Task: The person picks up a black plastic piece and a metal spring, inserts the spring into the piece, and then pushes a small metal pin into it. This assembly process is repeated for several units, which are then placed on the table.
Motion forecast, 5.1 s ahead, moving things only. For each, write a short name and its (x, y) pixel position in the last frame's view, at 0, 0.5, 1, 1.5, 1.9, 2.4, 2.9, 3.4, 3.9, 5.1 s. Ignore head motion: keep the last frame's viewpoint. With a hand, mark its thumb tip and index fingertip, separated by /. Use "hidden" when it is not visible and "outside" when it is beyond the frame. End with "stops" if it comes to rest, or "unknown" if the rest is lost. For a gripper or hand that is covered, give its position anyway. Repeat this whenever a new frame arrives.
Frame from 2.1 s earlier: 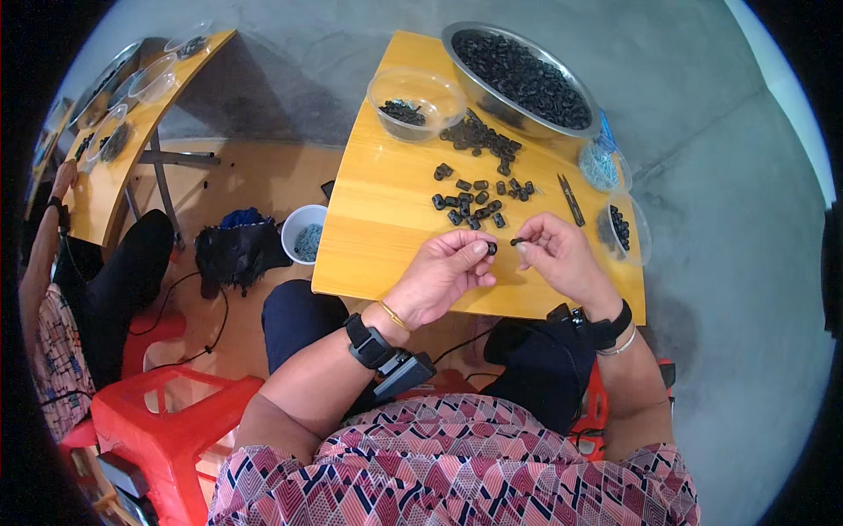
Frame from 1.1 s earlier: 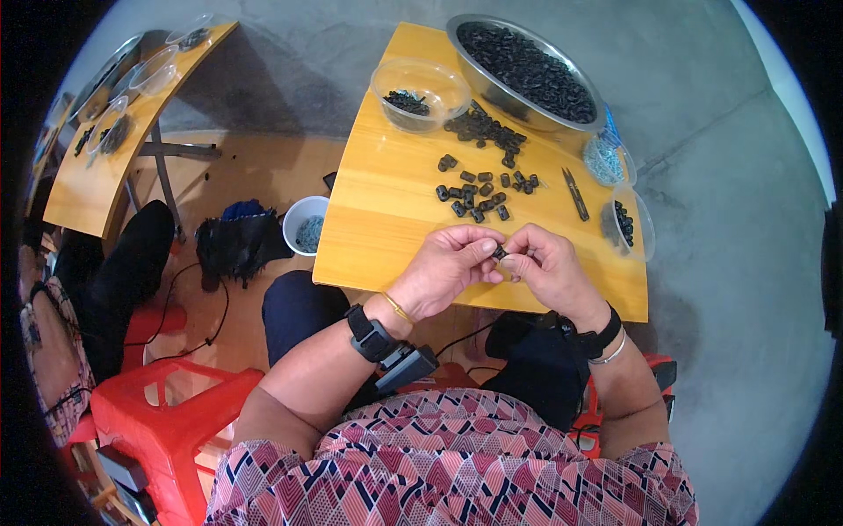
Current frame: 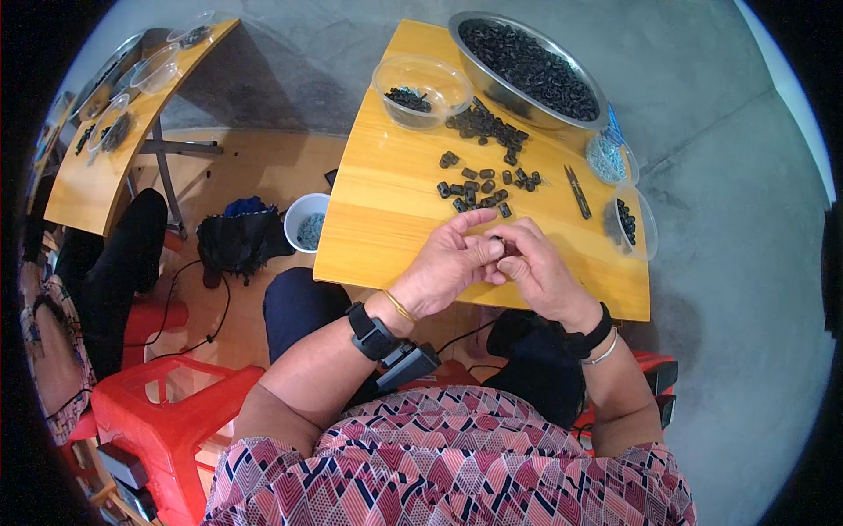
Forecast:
black plastic barrel housing: hidden hidden hidden hidden hidden hidden (528, 185) (502, 242) (496, 239) (495, 247)
small metal spring: hidden hidden hidden hidden hidden hidden hidden (551, 179) (549, 184) (522, 249)
left hand: (492, 238)/(500, 219) (491, 237)/(492, 256) (486, 226)/(487, 241) (487, 227)/(489, 242) (488, 232)/(499, 244) (490, 238)/(506, 243) (488, 239)/(506, 243) (492, 239)/(504, 239) (488, 241)/(498, 230) (500, 258)/(514, 238)
right hand: (502, 259)/(497, 234) (497, 270)/(496, 241) (506, 256)/(507, 234) (508, 254)/(514, 248) (533, 248)/(536, 244) (615, 204)/(614, 204) (534, 194)/(536, 186) (509, 253)/(504, 235) (554, 188)/(554, 184) (532, 253)/(532, 244)

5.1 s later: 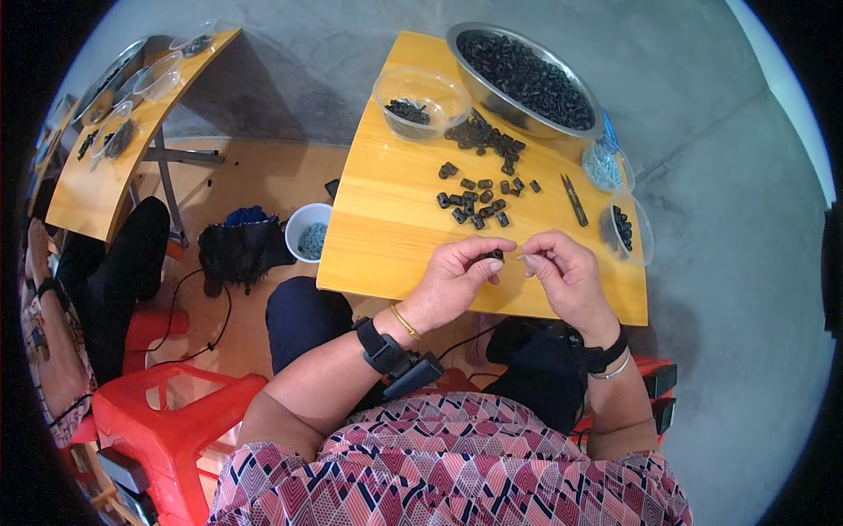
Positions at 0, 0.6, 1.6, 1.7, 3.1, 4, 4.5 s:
small black plastic plunger: (514, 192) (514, 192) (514, 192) (514, 192) (507, 255) (501, 264) (500, 260)
left hand: (499, 266)/(512, 247) (505, 270)/(510, 260) (495, 258)/(506, 248) (495, 258)/(505, 248) (488, 245)/(497, 234) (489, 250)/(500, 241) (490, 247)/(497, 224)
right hand: (530, 261)/(530, 252) (527, 267)/(522, 258) (544, 222)/(543, 214) (543, 217)/(542, 210) (515, 258)/(515, 255) (510, 266)/(513, 269) (507, 269)/(497, 241)

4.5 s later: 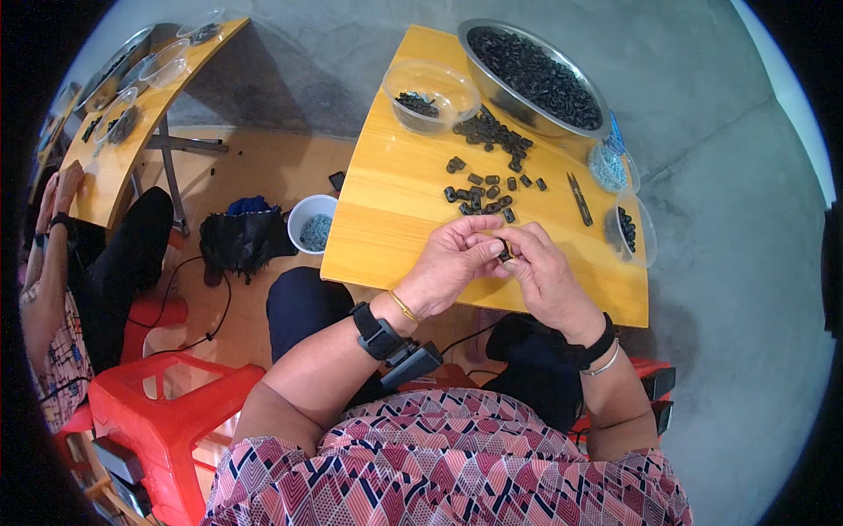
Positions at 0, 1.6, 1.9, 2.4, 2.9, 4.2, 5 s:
left hand: (496, 243)/(503, 220) (495, 242)/(504, 253) (498, 245)/(505, 258) (487, 227)/(490, 242) (493, 232)/(501, 251) (493, 246)/(512, 251) (506, 263)/(523, 271)
right hand: (512, 265)/(503, 237) (499, 270)/(500, 239) (498, 270)/(499, 240) (510, 257)/(519, 237) (516, 253)/(520, 242) (527, 192)/(516, 171) (536, 165)/(530, 139)

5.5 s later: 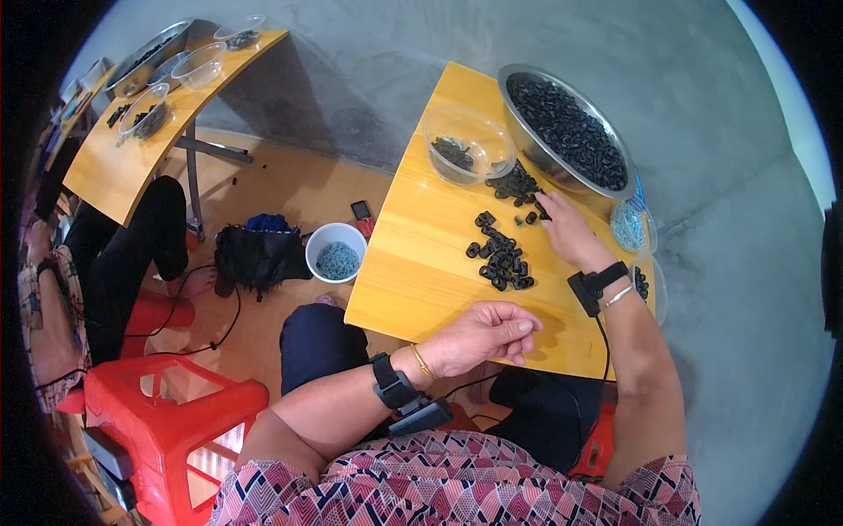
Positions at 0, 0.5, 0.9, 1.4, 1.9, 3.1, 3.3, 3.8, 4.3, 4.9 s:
black plastic barrel housing: hidden hidden hidden (508, 229) (555, 258) (523, 298) (519, 302) (522, 310) (525, 318) (515, 307)
left hand: (525, 324)/(539, 328) (524, 322)/(540, 327) (524, 322)/(538, 328) (525, 321)/(540, 327) (521, 316)/(536, 307) (516, 305)/(533, 300) (516, 305)/(532, 306) (520, 314)/(529, 319) (520, 313)/(532, 318) (509, 303)/(531, 305)
right hand: (546, 226)/(541, 194) (551, 242)/(544, 218) (515, 228)/(508, 220) (520, 232)/(517, 225) (564, 266)/(565, 257) (527, 308)/(528, 295) (529, 315)/(530, 303) (546, 212)/(547, 211) (534, 207)/(535, 208) (553, 278)/(551, 275)

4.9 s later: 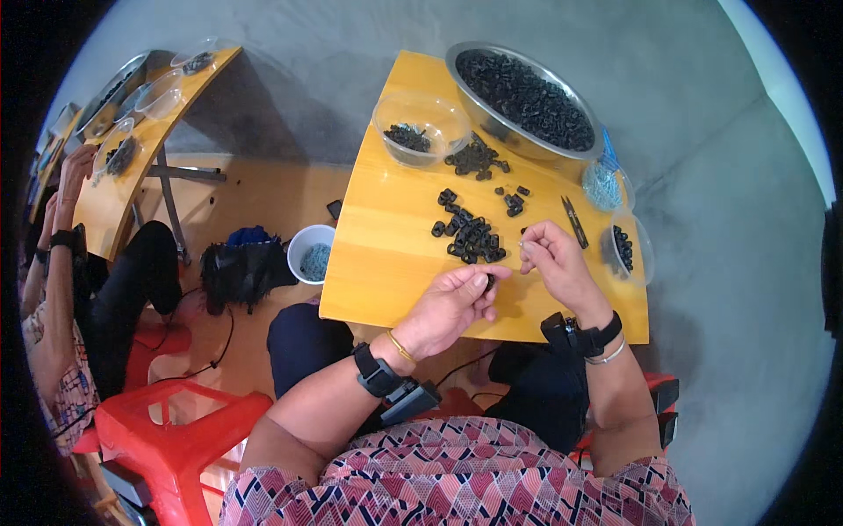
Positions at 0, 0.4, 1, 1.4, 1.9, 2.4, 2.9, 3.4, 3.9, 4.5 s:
small metal spring: (522, 245) (515, 267) (504, 280) hidden hidden hidden hidden hidden hidden hidden
small black plastic plunger: (524, 230) (524, 230) (524, 230) (524, 230) (524, 230) (527, 231) (525, 276) (509, 284) (501, 294) (499, 296)
right hand: (526, 246)/(524, 244) (524, 267)/(519, 260) (508, 280)/(509, 273) (544, 262)/(541, 254) (542, 230)/(544, 223) (532, 235)/(532, 225) (530, 274)/(518, 269) (517, 284)/(521, 277) (508, 291)/(512, 284) (506, 294)/(494, 268)

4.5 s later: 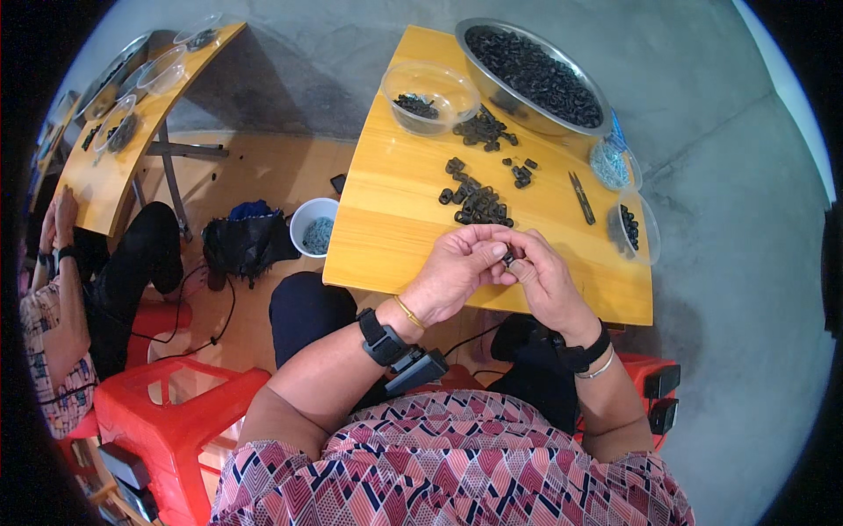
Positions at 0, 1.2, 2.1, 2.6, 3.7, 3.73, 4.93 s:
black plastic barrel housing: hidden hidden hidden hidden (525, 177) (524, 178) (502, 241)
left hand: (501, 244)/(512, 231) (502, 246)/(505, 260) (486, 230)/(495, 242) (496, 237)/(502, 253) (496, 249)/(514, 257) (496, 249)/(514, 257) (496, 241)/(511, 238)
right hand: (514, 264)/(502, 237) (507, 270)/(504, 246) (511, 261)/(516, 239) (522, 255)/(521, 245) (533, 183)/(530, 174) (533, 186)/(531, 176) (516, 262)/(518, 242)

